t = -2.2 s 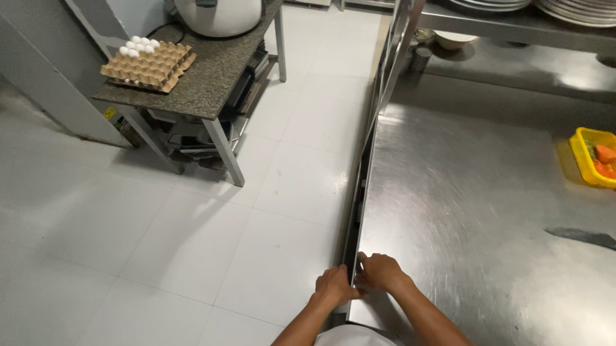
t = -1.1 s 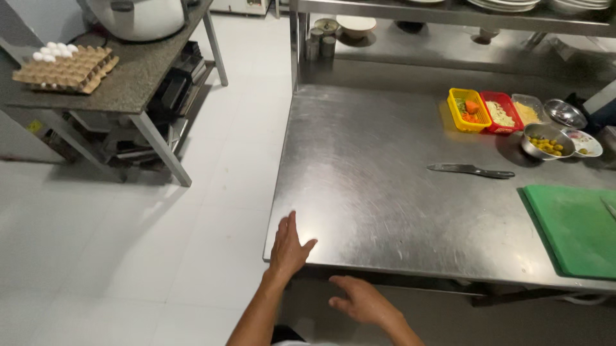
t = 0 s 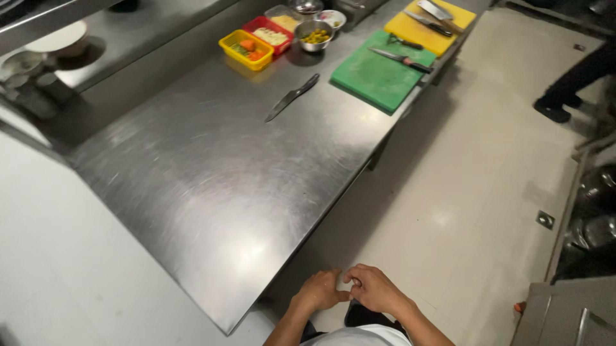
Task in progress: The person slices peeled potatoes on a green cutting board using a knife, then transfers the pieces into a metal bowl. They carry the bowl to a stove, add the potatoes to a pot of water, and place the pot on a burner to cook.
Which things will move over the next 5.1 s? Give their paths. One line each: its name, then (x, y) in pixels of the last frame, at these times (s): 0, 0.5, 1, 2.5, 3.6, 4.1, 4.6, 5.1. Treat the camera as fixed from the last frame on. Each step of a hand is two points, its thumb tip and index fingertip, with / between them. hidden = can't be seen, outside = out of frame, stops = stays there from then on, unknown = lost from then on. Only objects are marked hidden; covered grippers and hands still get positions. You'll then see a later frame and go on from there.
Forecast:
left hand: (349, 298)/(338, 270) (382, 240)/(379, 228) (442, 166)/(430, 168) (501, 147)/(489, 148) (443, 167)/(437, 162) (456, 157)/(454, 148) (446, 163)/(441, 156) (452, 158)/(446, 153)
right hand: (355, 291)/(347, 281) (388, 237)/(382, 233) (491, 197)/(482, 191) (508, 128)/(513, 137) (460, 165)/(457, 169) (479, 160)/(475, 163) (553, 74)/(522, 94) (470, 170)/(460, 171)

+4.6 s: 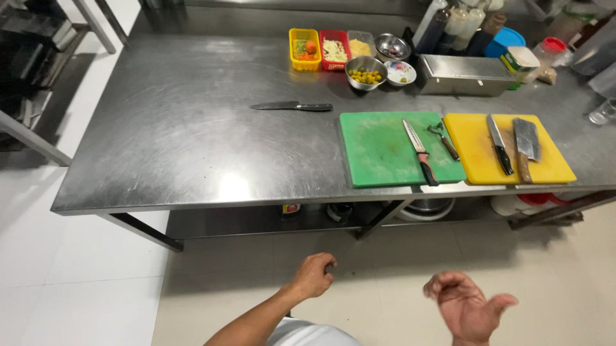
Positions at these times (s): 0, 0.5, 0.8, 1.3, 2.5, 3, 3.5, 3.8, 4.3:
left hand: (329, 275)/(333, 265) (338, 276)/(341, 267) (345, 280)/(349, 273) (343, 282)/(345, 277) (348, 282)/(351, 275) (374, 286)/(379, 282) (431, 314)/(434, 309) (481, 340)/(483, 335) outside
right hand: (493, 296)/(442, 282) (347, 307)/(345, 299) (371, 300)/(370, 295) (366, 302)/(366, 298) (371, 303)/(371, 297) (402, 321)/(400, 317) outside outside outside

